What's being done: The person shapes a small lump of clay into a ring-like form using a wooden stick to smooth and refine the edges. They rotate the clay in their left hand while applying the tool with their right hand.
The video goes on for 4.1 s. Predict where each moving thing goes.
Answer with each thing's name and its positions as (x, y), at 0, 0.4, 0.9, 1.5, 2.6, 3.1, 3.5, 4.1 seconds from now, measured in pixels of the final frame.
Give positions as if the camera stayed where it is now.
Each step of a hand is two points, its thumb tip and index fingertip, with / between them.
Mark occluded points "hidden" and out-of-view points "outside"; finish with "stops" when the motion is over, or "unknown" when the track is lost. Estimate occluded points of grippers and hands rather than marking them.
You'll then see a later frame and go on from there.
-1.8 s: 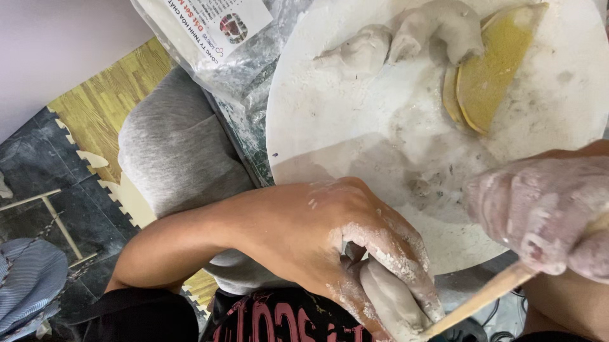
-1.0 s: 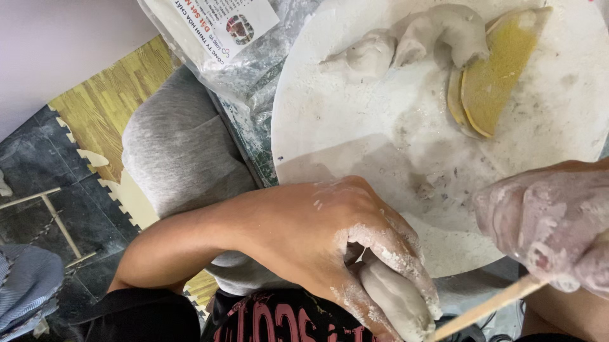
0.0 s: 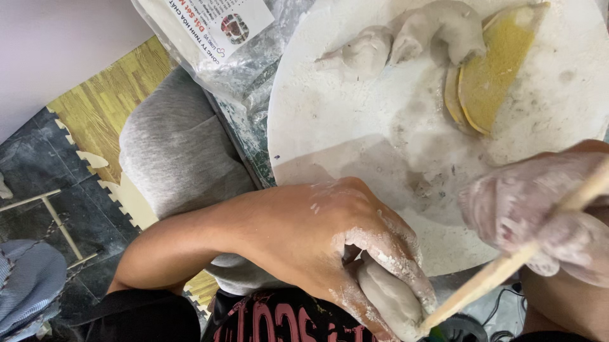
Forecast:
gray clay ring: (391, 295) (394, 296) (393, 296) (394, 294) (399, 299) (424, 210) (432, 201) (429, 207)
wooden sculpting stick: (521, 254) (514, 212) (524, 249) (518, 243) (518, 260) (599, 242) (523, 289) (571, 250)
left hand: (364, 327)/(414, 292) (368, 327)/(414, 292) (367, 327)/(414, 292) (366, 324)/(412, 286) (376, 321)/(426, 288) (435, 277)/(466, 172) (440, 247)/(459, 148) (416, 227)/(420, 149)
right hand: (536, 239)/(493, 237) (546, 227)/(501, 226) (571, 229)/(528, 236) (571, 227)/(530, 231) (561, 254)/(536, 260) (599, 288)/(565, 283) (566, 309)/(540, 298) (579, 303)/(554, 288)

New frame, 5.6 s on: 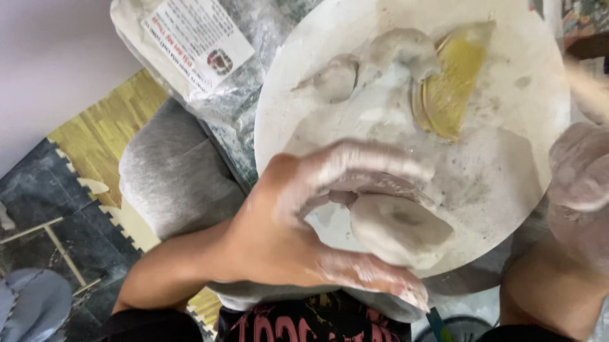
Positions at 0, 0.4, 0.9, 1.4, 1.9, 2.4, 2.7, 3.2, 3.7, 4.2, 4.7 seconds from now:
gray clay ring: (402, 229) (403, 222) (386, 211) (376, 223) (378, 226) (381, 230) (386, 232) (393, 234) (408, 229) (410, 232) (412, 234)
wooden sculpting stick: (588, 87) (558, 177) (527, 273) (508, 273) (512, 276) (522, 274) (500, 302) (525, 280) (520, 300) (519, 311) (532, 292)
left hand: (400, 298)/(405, 174) (401, 286)/(413, 191) (410, 273)/(417, 182) (408, 294)/(391, 176) (413, 296)/(400, 178) (411, 296)/(411, 182) (419, 299)/(415, 182) (408, 312)/(415, 188) (405, 288)/(419, 182) (410, 290)/(423, 189) (408, 285)/(424, 193)
right hand: (596, 260)/(569, 249) (555, 302)/(540, 287) (529, 316)/(512, 292) (522, 302)/(507, 286) (527, 308)/(504, 295) (532, 311)/(510, 292) (529, 313)/(504, 295) (542, 313)/(514, 295) (538, 319)/(511, 300) stops

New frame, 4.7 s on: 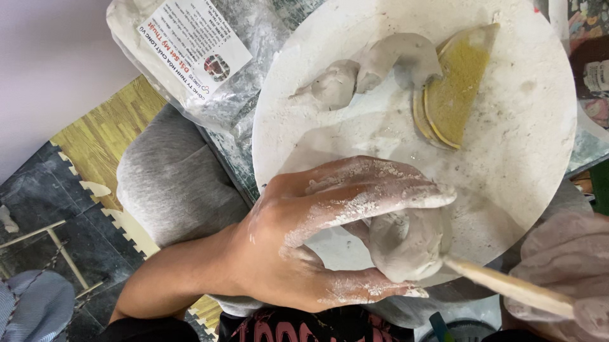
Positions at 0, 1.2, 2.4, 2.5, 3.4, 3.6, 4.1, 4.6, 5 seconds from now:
gray clay ring: (408, 242) (406, 246) (408, 282) (408, 280) (402, 283) (403, 284) (410, 284) (414, 282) (405, 243)
wooden sculpting stick: (538, 296) (537, 297) (517, 255) (514, 276) (494, 273) (502, 269) (514, 274) (525, 251) (535, 238)
left hand: (403, 294)/(421, 199) (398, 287)/(423, 205) (379, 319)/(420, 259) (376, 315)/(421, 253) (376, 323)/(421, 263) (376, 321)/(426, 258) (385, 326)/(427, 257) (380, 316)/(417, 250) (387, 275)/(431, 205)
right hand: (546, 327)/(520, 306) (555, 323)/(532, 305) (563, 265)/(523, 279) (557, 266)/(522, 282) (562, 276)/(518, 278) (563, 275)/(518, 275) (605, 270)/(533, 264) (592, 247)/(526, 244) (582, 266)/(527, 252)

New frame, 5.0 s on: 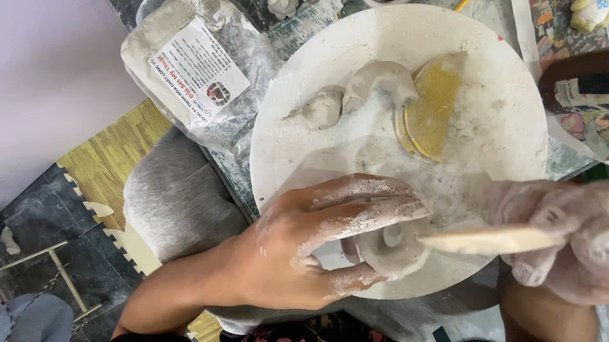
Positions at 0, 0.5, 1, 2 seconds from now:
gray clay ring: (393, 244) (391, 241) (391, 236) (387, 225)
wooden sculpting stick: (514, 239) (493, 260) (516, 240) (504, 290)
left hand: (379, 276)/(413, 208) (374, 273)/(407, 206) (368, 264)/(408, 189) (397, 290)/(389, 177)
right hand: (557, 264)/(508, 253) (539, 281)/(509, 261) (548, 295)/(534, 274) (516, 309)/(533, 291)

